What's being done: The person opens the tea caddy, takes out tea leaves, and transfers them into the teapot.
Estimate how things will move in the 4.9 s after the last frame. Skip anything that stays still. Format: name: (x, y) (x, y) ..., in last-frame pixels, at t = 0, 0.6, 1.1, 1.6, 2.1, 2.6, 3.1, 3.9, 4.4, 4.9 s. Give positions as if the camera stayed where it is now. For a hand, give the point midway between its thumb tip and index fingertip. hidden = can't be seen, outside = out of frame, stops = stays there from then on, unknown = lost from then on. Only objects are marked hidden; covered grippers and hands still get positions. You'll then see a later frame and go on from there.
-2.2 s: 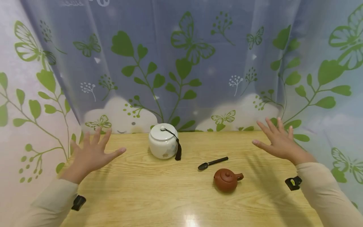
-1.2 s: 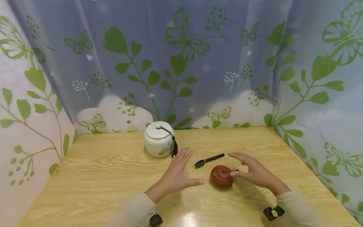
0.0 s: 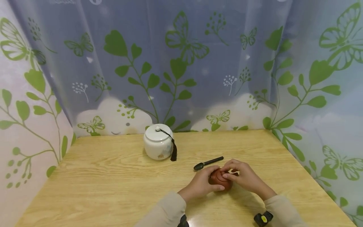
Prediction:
red clay teapot lid: (222, 175) (223, 174) (237, 165) (250, 166) (251, 168) stops
left hand: (220, 172) (219, 173) (219, 174) (220, 174) (220, 174) (220, 174) (216, 166) (164, 134) (152, 136) (155, 135)
right hand: (219, 170) (221, 168) (234, 160) (246, 161) (248, 164) (248, 164) (244, 156) (202, 133) (171, 130) (161, 128)

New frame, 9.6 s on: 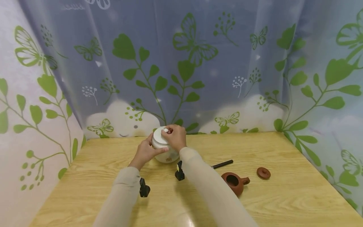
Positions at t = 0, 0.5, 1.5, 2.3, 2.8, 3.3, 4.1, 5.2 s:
white tea caddy lid with tassel: (162, 135) (162, 135) (165, 131) (175, 138) (173, 171) (162, 192) (158, 191) (159, 190)
right hand: (165, 129) (165, 129) (167, 126) (175, 133) (172, 164) (160, 186) (156, 186) (217, 153)

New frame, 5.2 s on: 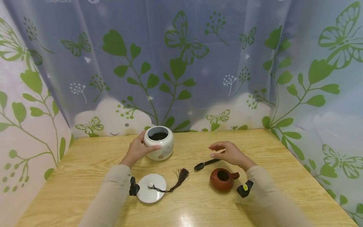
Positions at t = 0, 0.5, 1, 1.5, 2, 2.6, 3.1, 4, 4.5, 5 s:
black tea scoop: (208, 163) (210, 162) (212, 162) (216, 162) (217, 162) (218, 147) (199, 133) (168, 131) stops
right hand: (208, 150) (218, 155) (219, 158) (219, 160) (219, 159) (220, 141) (204, 128) (171, 127) stops

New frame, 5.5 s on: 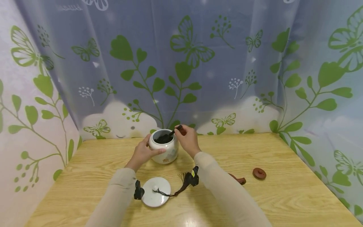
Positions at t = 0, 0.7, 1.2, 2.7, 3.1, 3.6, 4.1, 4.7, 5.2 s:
black tea scoop: (172, 132) (172, 134) (172, 134) (173, 136) (175, 135) (177, 134) (185, 132) (206, 136) (232, 155)
scoopful of dark tea leaves: hidden hidden hidden (164, 140) (163, 139) (164, 136) (171, 134) (192, 136) (217, 154)
right hand: (175, 129) (171, 135) (170, 136) (178, 131) (182, 129) (186, 128) (195, 126) (218, 130) (242, 148)

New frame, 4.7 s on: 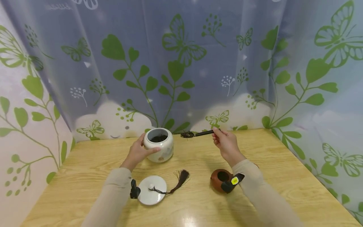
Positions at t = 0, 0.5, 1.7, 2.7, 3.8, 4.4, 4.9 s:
black tea scoop: (200, 134) (225, 151) (238, 168) (234, 162) (189, 142) (170, 133) (167, 131)
scoopful of dark tea leaves: (187, 134) (211, 151) (224, 176) hidden hidden hidden hidden
right hand: (212, 128) (235, 145) (244, 156) (241, 154) (198, 136) (179, 128) (170, 127)

